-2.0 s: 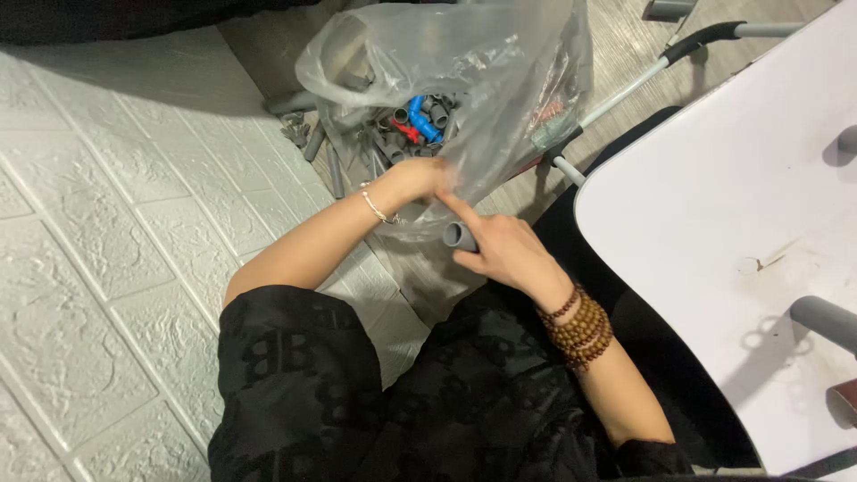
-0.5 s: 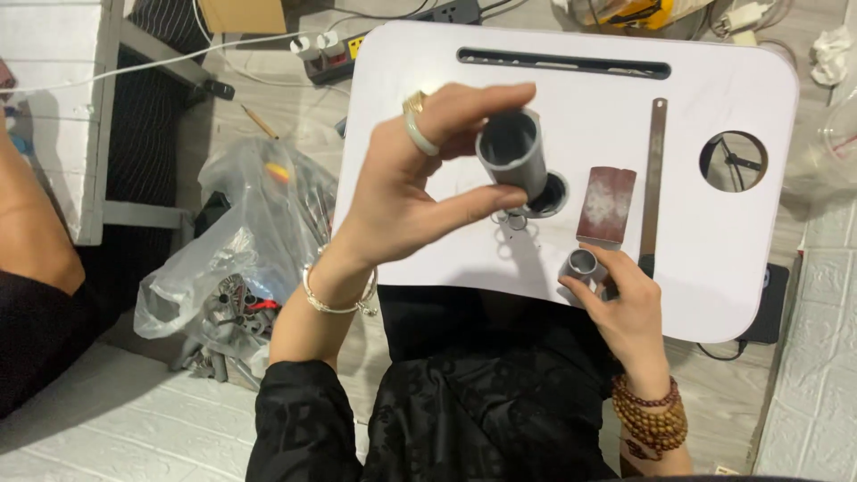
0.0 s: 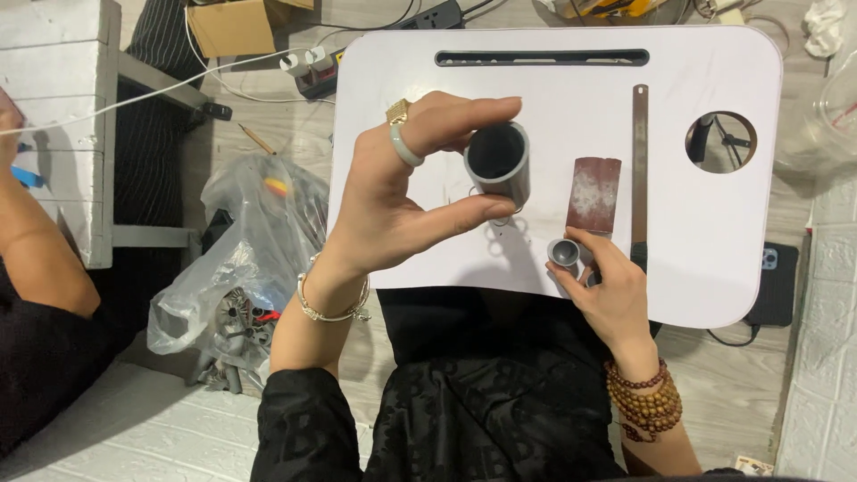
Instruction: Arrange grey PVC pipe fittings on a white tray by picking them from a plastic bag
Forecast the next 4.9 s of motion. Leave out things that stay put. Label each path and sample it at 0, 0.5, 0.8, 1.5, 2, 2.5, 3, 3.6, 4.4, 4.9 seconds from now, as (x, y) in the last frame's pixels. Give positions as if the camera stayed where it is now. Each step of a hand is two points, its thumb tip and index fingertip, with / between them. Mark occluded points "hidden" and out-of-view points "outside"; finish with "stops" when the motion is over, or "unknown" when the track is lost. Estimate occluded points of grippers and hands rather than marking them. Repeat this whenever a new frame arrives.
long wide grey PVC pipe: (498, 161) (497, 159) (496, 148) (543, 142) (559, 185) (561, 213) (563, 213) (546, 209) stops
short grey PVC pipe: (564, 256) (578, 257) (573, 274) stops
short grey PVC coupling: (601, 282) (604, 284) (635, 303) (696, 222) (654, 219) (651, 221) (649, 213) (637, 213) stops
left hand: (517, 218)/(511, 114) (522, 213)/(519, 109) (534, 208)/(523, 100) (550, 227)/(563, 94) (547, 260)/(579, 150) (528, 258)/(527, 136) (542, 263)/(544, 160) (541, 259)/(545, 155) (544, 258)/(545, 155) (541, 252)/(543, 151)
right hand: (551, 267)/(568, 230) (559, 276)/(587, 223) (585, 303)/(624, 233) (595, 211)/(619, 143) (561, 241)/(573, 177) (556, 248)/(570, 176) (558, 239)/(572, 169) (563, 233)/(562, 170) (565, 236)/(560, 174) (557, 239)/(559, 176)

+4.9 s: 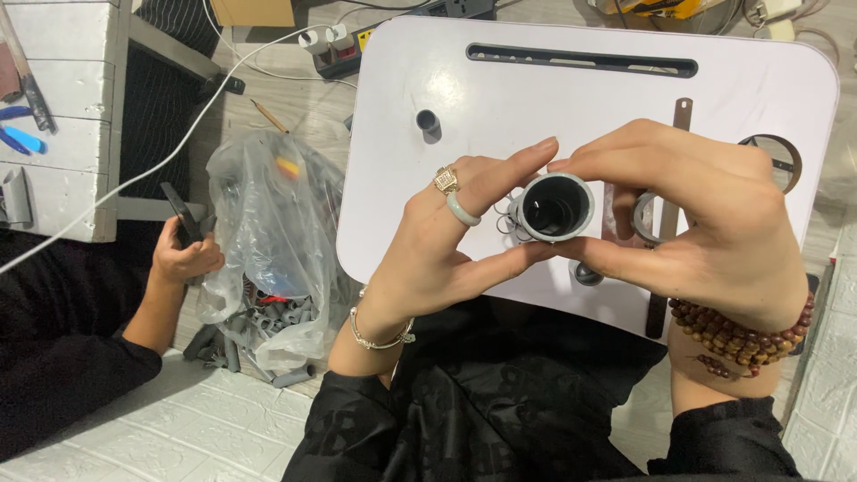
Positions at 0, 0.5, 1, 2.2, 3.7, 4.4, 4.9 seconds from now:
long wide grey PVC pipe: (554, 208) (539, 212) (525, 222) (536, 220) (553, 219) (572, 213) (610, 200)
short grey PVC coupling: (652, 217) (648, 220) (642, 229) (647, 226) (653, 229) (669, 228) (700, 220)
left hand: (552, 257)/(547, 152) (554, 263)/(544, 154) (546, 268)/(543, 169) (534, 261)/(547, 192) (545, 257)/(547, 206) (547, 258)/(544, 209) (559, 274)/(555, 185)
right hand: (568, 244)/(567, 177) (570, 247)/(561, 178) (558, 261)/(550, 193) (552, 262)/(553, 192) (566, 257)/(562, 197) (571, 257)/(578, 190) (593, 252)/(606, 168)

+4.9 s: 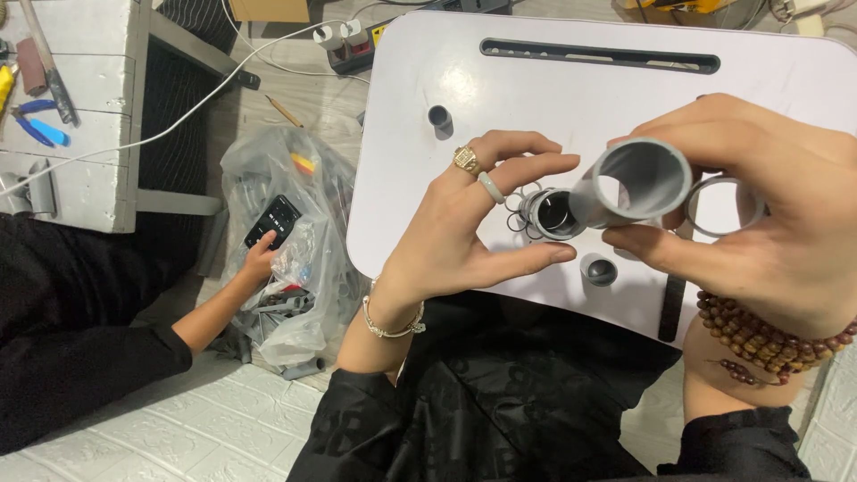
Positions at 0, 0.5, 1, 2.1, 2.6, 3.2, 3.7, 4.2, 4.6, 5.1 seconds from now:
long wide grey PVC pipe: (629, 185) (619, 187) (605, 191) hidden hidden (595, 133) (559, 183) (546, 184) stops
short grey PVC coupling: (724, 206) (712, 206) (701, 206) hidden hidden (679, 149) (650, 196) stops
left hand: (573, 261)/(573, 169) (567, 257)/(569, 186) (567, 259)/(565, 189) (547, 221)/(553, 178) (546, 196)/(568, 157) (505, 250)/(486, 130) (548, 247)/(539, 125) (549, 238)/(552, 142) (547, 239)/(549, 141) (551, 244)/(554, 147)
right hand: (610, 239)/(627, 151) (599, 240)/(618, 154) (589, 241)/(602, 161) unknown

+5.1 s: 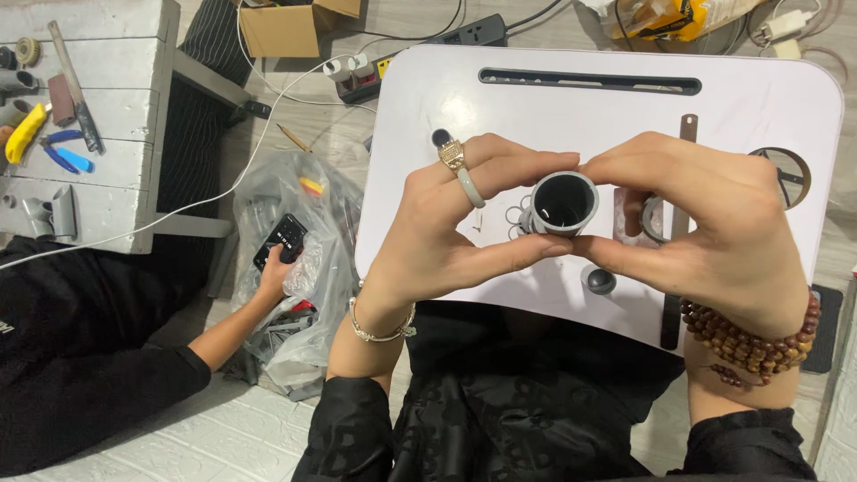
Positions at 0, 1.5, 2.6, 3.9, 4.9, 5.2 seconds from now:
long wide grey PVC pipe: (562, 204) (559, 211) (571, 177) stops
short grey PVC pipe: (599, 281) (599, 281) (599, 281) (599, 281) (597, 292) (558, 317)
short grey PVC coupling: hidden hidden hidden (754, 165) (707, 164) (695, 130)
left hand: (566, 258)/(570, 167) (566, 262)/(573, 173) (561, 269)/(569, 176) (452, 245)/(464, 170) (602, 308)/(602, 270) (570, 336)/(570, 295)
right hand: (570, 246)/(583, 184) (575, 252)/(584, 188) (579, 254)/(592, 180) (751, 153)/(820, 43) (685, 96)/(629, 60) (656, 99)/(642, 41)

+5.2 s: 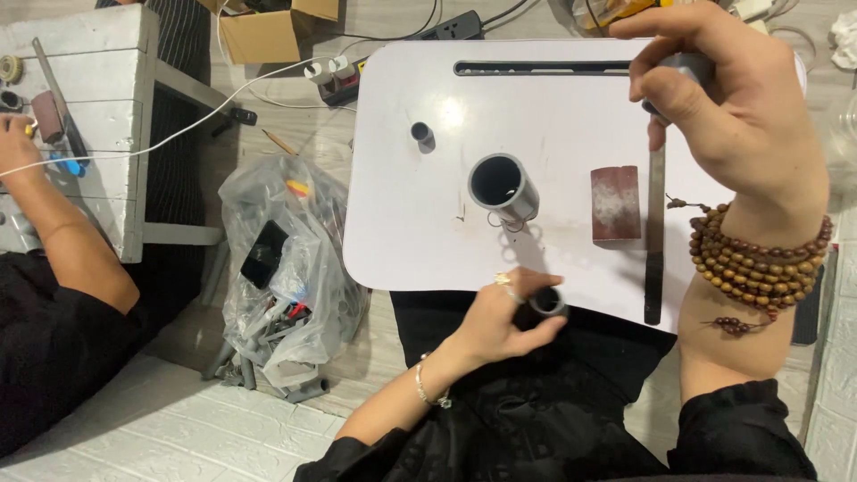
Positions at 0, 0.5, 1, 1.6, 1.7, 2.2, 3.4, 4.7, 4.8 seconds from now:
long wide grey PVC pipe: (502, 187) (502, 187) (502, 187) (502, 187) (502, 187) (502, 187) (547, 302) (583, 195) (583, 191)
short grey PVC pipe: (545, 303) (467, 278) (459, 267) (452, 260) (448, 262) (440, 254) (385, 203) (464, 195) (462, 194)
short grey PVC coupling: (678, 83) (647, 195) (571, 238) (576, 255) (550, 229) stops
left hand: (556, 321)/(556, 281) (470, 279)/(473, 248) (456, 267)/(454, 228) (461, 271)/(445, 229) (457, 269)/(442, 230) (447, 262)/(433, 225) (413, 209)/(387, 182) (483, 207)/(470, 169) (482, 207)/(470, 170)
right hand: (639, 82)/(626, 28) (611, 200)/(596, 155) (564, 253)/(554, 220) (546, 265)/(565, 215) (545, 262)/(572, 209) (540, 264)/(583, 212) (559, 281)/(557, 267) (570, 188)/(577, 166) (573, 186)/(580, 167)

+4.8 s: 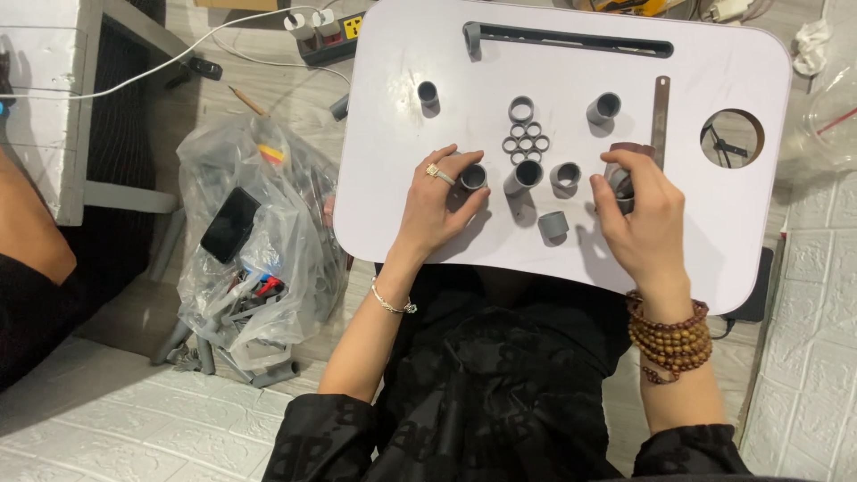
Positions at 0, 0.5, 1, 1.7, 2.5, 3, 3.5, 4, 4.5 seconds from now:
long wide grey PVC pipe: (620, 185) (627, 193) (635, 202) (620, 220) (630, 217) (633, 215) (636, 217) (634, 220) (631, 223)
flower-shaped cluster of PVC rings: (525, 142) (525, 142) (523, 140) (520, 123) (536, 160) stops
short grey PVC pipe: hidden (444, 107) (459, 143) stops
left hand: (492, 195)/(482, 154) (487, 134)/(495, 119) (504, 157)/(511, 140) (498, 140)/(498, 132) (515, 187)/(523, 172) (513, 188)/(523, 174) (466, 158)/(458, 124) (464, 155)/(454, 119) (469, 158)/(457, 114)
right hand: (592, 177)/(601, 157) (586, 197)/(597, 169) (609, 210)/(617, 162) (588, 236)/(621, 188) (585, 222)/(631, 179) (590, 220)/(637, 177) (595, 220)/(640, 178) (594, 221)/(634, 181) (590, 218)/(632, 182)

